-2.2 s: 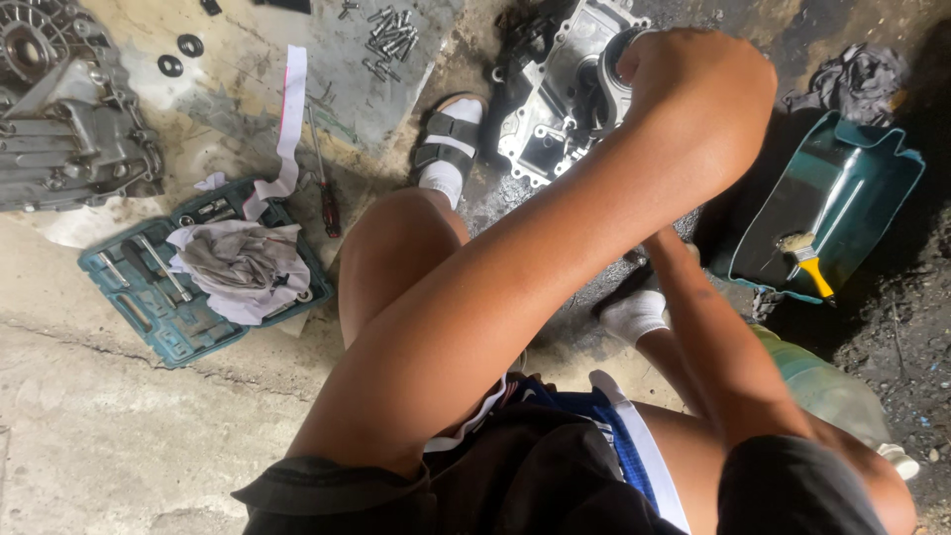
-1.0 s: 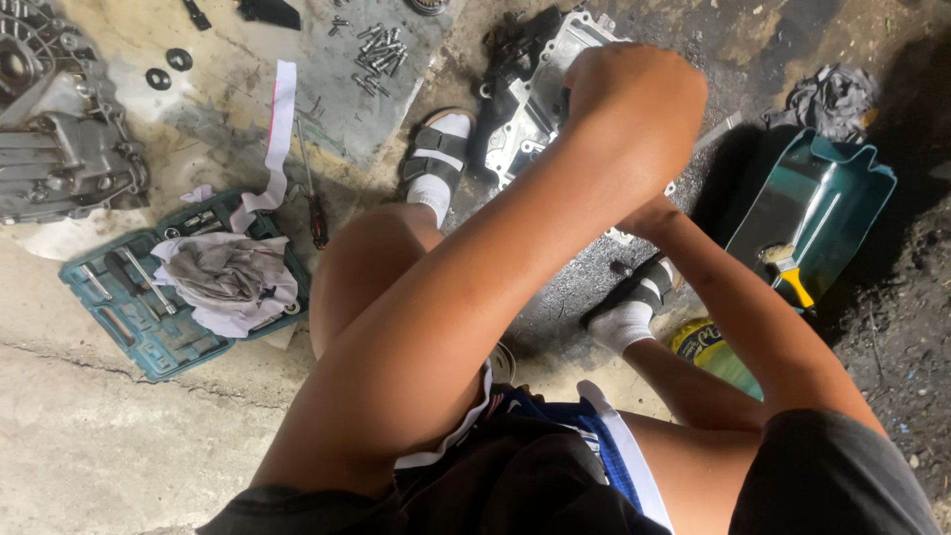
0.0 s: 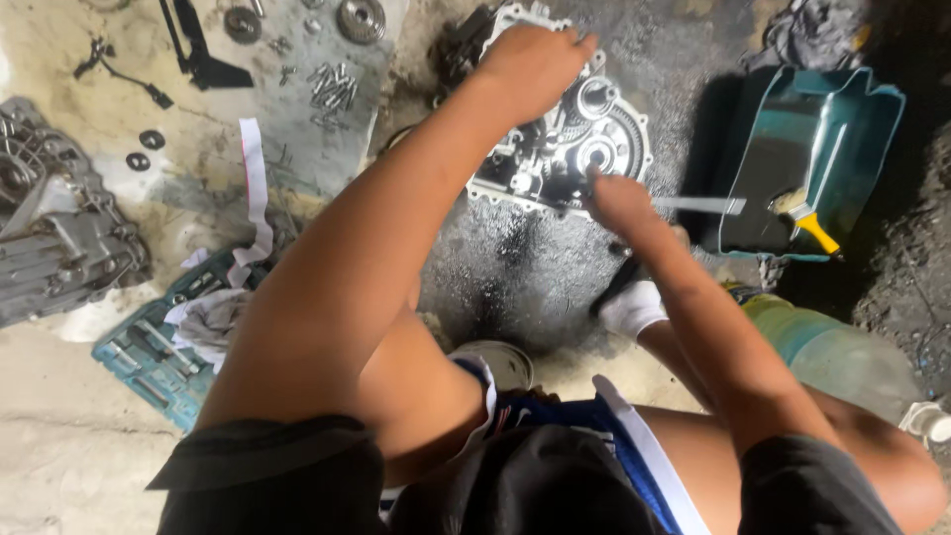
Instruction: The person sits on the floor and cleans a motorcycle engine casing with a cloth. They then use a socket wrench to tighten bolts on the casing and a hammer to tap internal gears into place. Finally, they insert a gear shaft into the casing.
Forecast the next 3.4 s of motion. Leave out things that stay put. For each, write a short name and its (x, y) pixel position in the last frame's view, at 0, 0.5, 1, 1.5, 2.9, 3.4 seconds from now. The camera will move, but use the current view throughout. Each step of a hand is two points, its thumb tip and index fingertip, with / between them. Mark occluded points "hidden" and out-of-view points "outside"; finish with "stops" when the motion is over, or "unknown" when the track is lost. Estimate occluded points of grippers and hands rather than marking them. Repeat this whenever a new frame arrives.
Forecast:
long metal socket wrench: (669, 202) (643, 145) (566, 256) (834, 279) (493, 222) (536, 244)
left hand: (557, 62)/(590, 30) (553, 69)/(596, 24) (544, 135)/(520, 24) (784, 347)/(804, 216) (561, 152)/(530, 173) (588, 158)/(571, 193)
right hand: (575, 189)/(587, 167) (574, 192)/(557, 178) (583, 170)/(582, 180) (932, 259)/(898, 234) (920, 385)/(910, 388) (891, 411)/(877, 415)

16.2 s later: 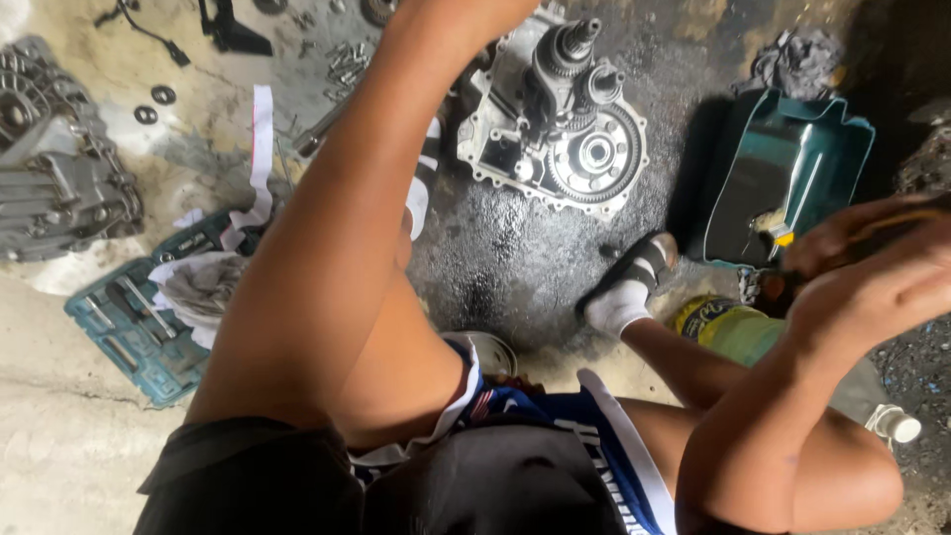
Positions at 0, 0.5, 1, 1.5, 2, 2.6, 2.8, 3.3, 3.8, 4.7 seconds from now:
long metal socket wrench: hidden hidden (466, 76) (529, 8) (547, 2) outside outside (511, 40) (462, 84) outside
orange-handled hammer: (884, 230) (755, 167) (654, 260) (662, 233) (614, 176) (622, 205) (599, 192) (617, 207) (621, 238) (590, 189)
silver engine casing with gears: (553, 126) (553, 126) (553, 126) (562, 116) (560, 113) (559, 122) (558, 119) (562, 122) (567, 125) (570, 117)
right hand: (908, 242)/(820, 251) (734, 212)/(703, 253) (672, 264)/(625, 274) (654, 249)/(603, 251) (624, 199)/(578, 223) (625, 220)/(583, 241) (602, 208)/(565, 238) (625, 219)/(587, 247) (634, 241)/(594, 249) (598, 201)/(570, 226)

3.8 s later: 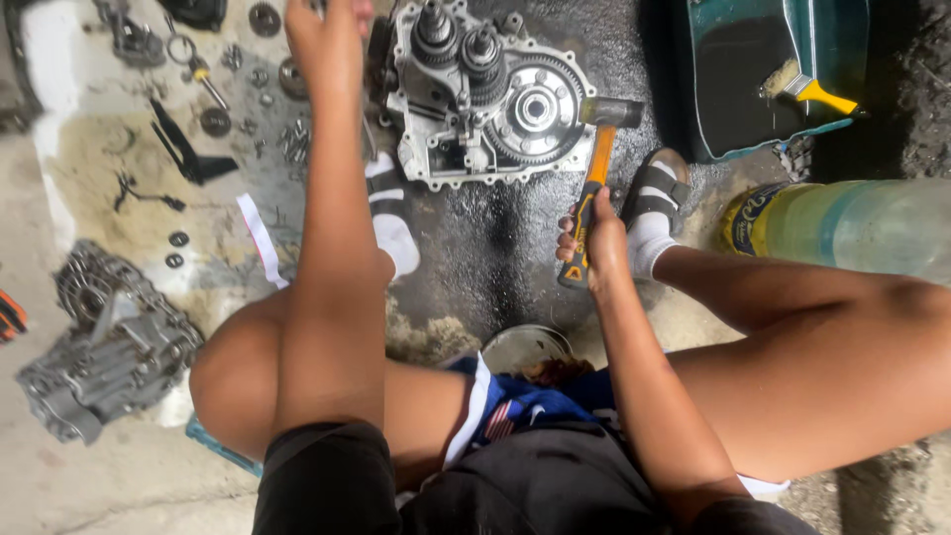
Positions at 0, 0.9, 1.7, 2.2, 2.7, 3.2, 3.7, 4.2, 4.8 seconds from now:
long metal socket wrench: (363, 119) outside outside outside outside outside outside outside outside
orange-handled hammer: (594, 181) (550, 147) (596, 106) (557, 165) (587, 109) (553, 100) (578, 146) (563, 141) (598, 146)
silver engine casing with gears: (487, 101) (490, 92) (487, 82) (489, 84) (491, 86) (489, 88) stops
right hand: (609, 178)/(573, 204) (562, 155)/(545, 191) (607, 106)/(600, 148) (569, 163)/(546, 207) (588, 113)/(583, 154) (560, 113)/(563, 155) (594, 158)/(560, 194) (576, 148)/(557, 196) (602, 154)/(566, 193)

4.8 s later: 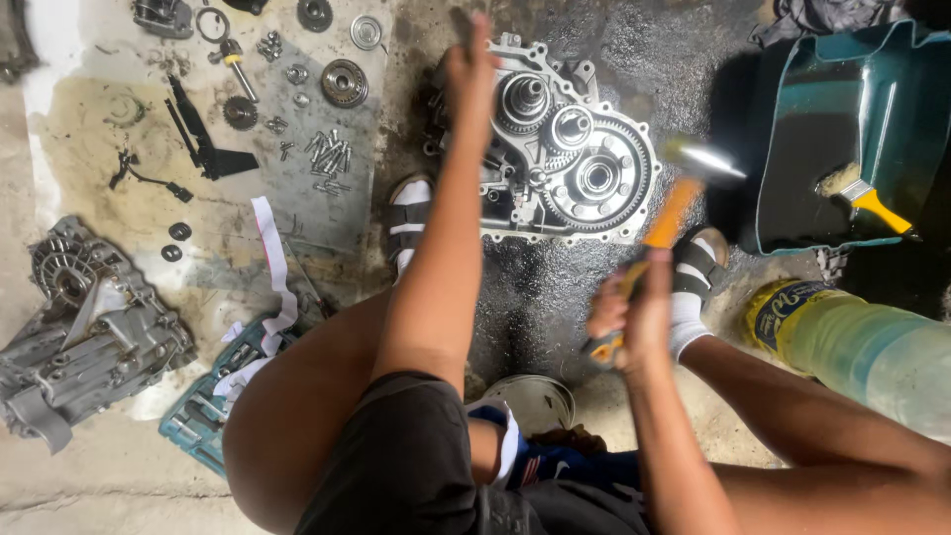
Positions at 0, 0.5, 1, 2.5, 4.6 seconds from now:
long metal socket wrench: (462, 30) (443, 48) (428, 91) (433, 83) (294, 166)
orange-handled hammer: (661, 238) (661, 235) (694, 88) (713, 151) (666, 262)
left hand: outside/(500, 29) outside/(473, 56) (482, 96)/(425, 92) (469, 61)/(433, 80) outside
right hand: (663, 246)/(616, 277) (669, 251)/(640, 292) (735, 143)/(736, 104) (709, 199)/(731, 139) (643, 296)/(662, 277)

